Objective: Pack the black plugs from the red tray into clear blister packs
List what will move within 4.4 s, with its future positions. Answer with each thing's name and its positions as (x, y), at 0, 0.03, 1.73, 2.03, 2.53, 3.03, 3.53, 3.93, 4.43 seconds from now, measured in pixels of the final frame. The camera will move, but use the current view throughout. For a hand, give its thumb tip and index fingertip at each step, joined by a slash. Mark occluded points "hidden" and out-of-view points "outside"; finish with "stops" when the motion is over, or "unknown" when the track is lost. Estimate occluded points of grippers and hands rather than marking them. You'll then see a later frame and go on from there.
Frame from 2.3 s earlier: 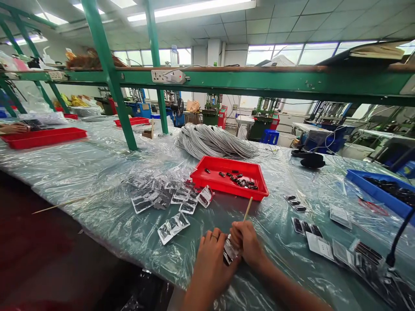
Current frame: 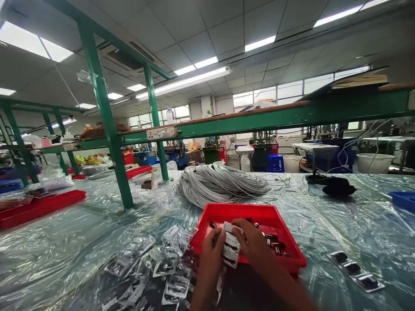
clear blister pack: (231, 244) (230, 244) hidden (227, 248) (230, 244) (229, 257) (233, 254) (226, 245) (220, 237)
right hand: (234, 228)/(230, 227) (235, 229)/(229, 226) (246, 222)/(246, 217) (232, 232)/(233, 242) (233, 234)/(227, 234) (227, 245)/(236, 246) (233, 244)/(231, 241) (232, 244)/(227, 243) (248, 219)/(250, 216)

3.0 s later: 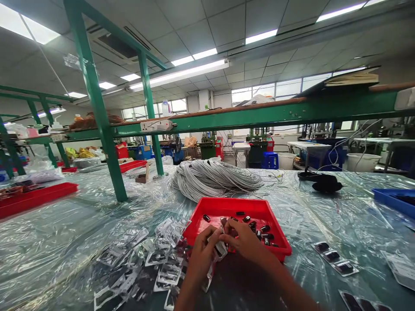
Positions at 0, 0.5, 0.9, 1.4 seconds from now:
clear blister pack: (220, 247) (224, 245) (217, 236) (212, 229)
left hand: (222, 231)/(222, 242) (222, 231)/(222, 244) (219, 232)/(220, 242) (201, 225)/(204, 227)
right hand: (219, 236)/(227, 238) (225, 236)/(222, 233) (224, 235)/(219, 235) (240, 212)/(242, 210)

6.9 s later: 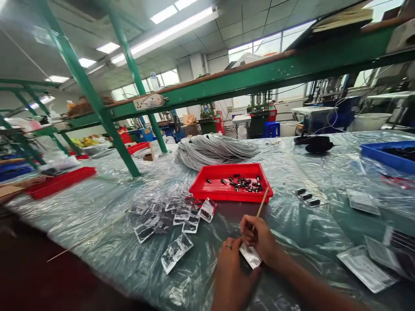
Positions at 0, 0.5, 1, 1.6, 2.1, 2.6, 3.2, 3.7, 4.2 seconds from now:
thin wooden stick: (261, 206) (254, 213) (248, 211) (262, 207) (254, 211) (265, 207) (250, 204) (247, 231) hidden
clear blister pack: (250, 255) (258, 250) (257, 249) (252, 257) (250, 260) (253, 255) (249, 254) (229, 197) (218, 193)
left hand: (252, 269)/(245, 243) (254, 267)/(238, 229) (251, 266)/(239, 233) (260, 267)/(248, 247) (254, 263)/(248, 254) (258, 259)/(249, 240) (251, 262)/(244, 244) (224, 192)/(225, 192) (217, 183)/(219, 186)
right hand: (244, 215)/(244, 231) (238, 223)/(238, 241) (237, 233)/(241, 251) (245, 220)/(244, 232) (246, 238)/(251, 249) (249, 218)/(247, 229) (254, 225)/(261, 234) (235, 196)/(230, 186) (217, 187)/(219, 192)

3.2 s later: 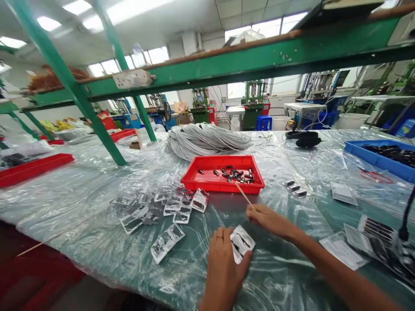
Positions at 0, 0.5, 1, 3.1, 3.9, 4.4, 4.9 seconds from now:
thin wooden stick: (245, 196) (241, 222) stops
clear blister pack: (241, 243) (223, 189) (212, 185) hidden (212, 178) (216, 185) (210, 173)
left hand: (243, 251)/(236, 234) (219, 183)/(220, 184) (212, 175)/(214, 177) unknown
right hand: (248, 216)/(254, 225) (230, 188)/(225, 178) (211, 178)/(213, 183) (227, 163)/(230, 162) (214, 171)/(220, 171) (217, 177)/(219, 181) (218, 169)/(219, 171)

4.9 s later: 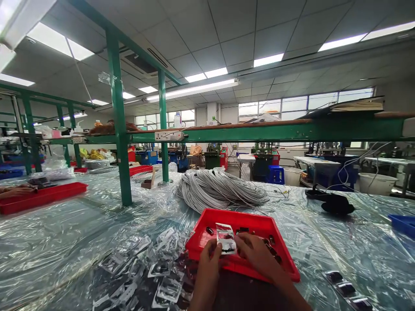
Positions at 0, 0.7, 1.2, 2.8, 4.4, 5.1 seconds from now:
clear blister pack: (226, 239) (228, 236) (227, 231) (232, 258) hidden hidden
clear blister pack: (348, 291) (348, 291) (348, 291) (348, 291) (348, 291) outside
left hand: (224, 240)/(222, 243) (226, 243)/(224, 248) (225, 247)/(228, 244) (229, 267)/(230, 269) (235, 246)/(231, 247) (253, 264)/(252, 267)
right hand: (237, 236)/(236, 238) (231, 237)/(230, 246) (230, 242)/(233, 252) (233, 261)/(240, 268) outside unknown

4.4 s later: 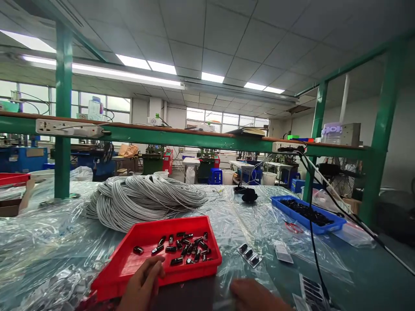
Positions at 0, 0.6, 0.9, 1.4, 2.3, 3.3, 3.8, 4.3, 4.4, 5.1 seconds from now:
thin wooden stick: hidden hidden (214, 293) (245, 264) hidden hidden (254, 272) (240, 278) (237, 279) (218, 287)
clear blister pack: (249, 256) (241, 285) (237, 300) outside outside outside outside outside outside (196, 297)
left hand: (165, 260)/(162, 263) (183, 271)/(182, 274) unknown

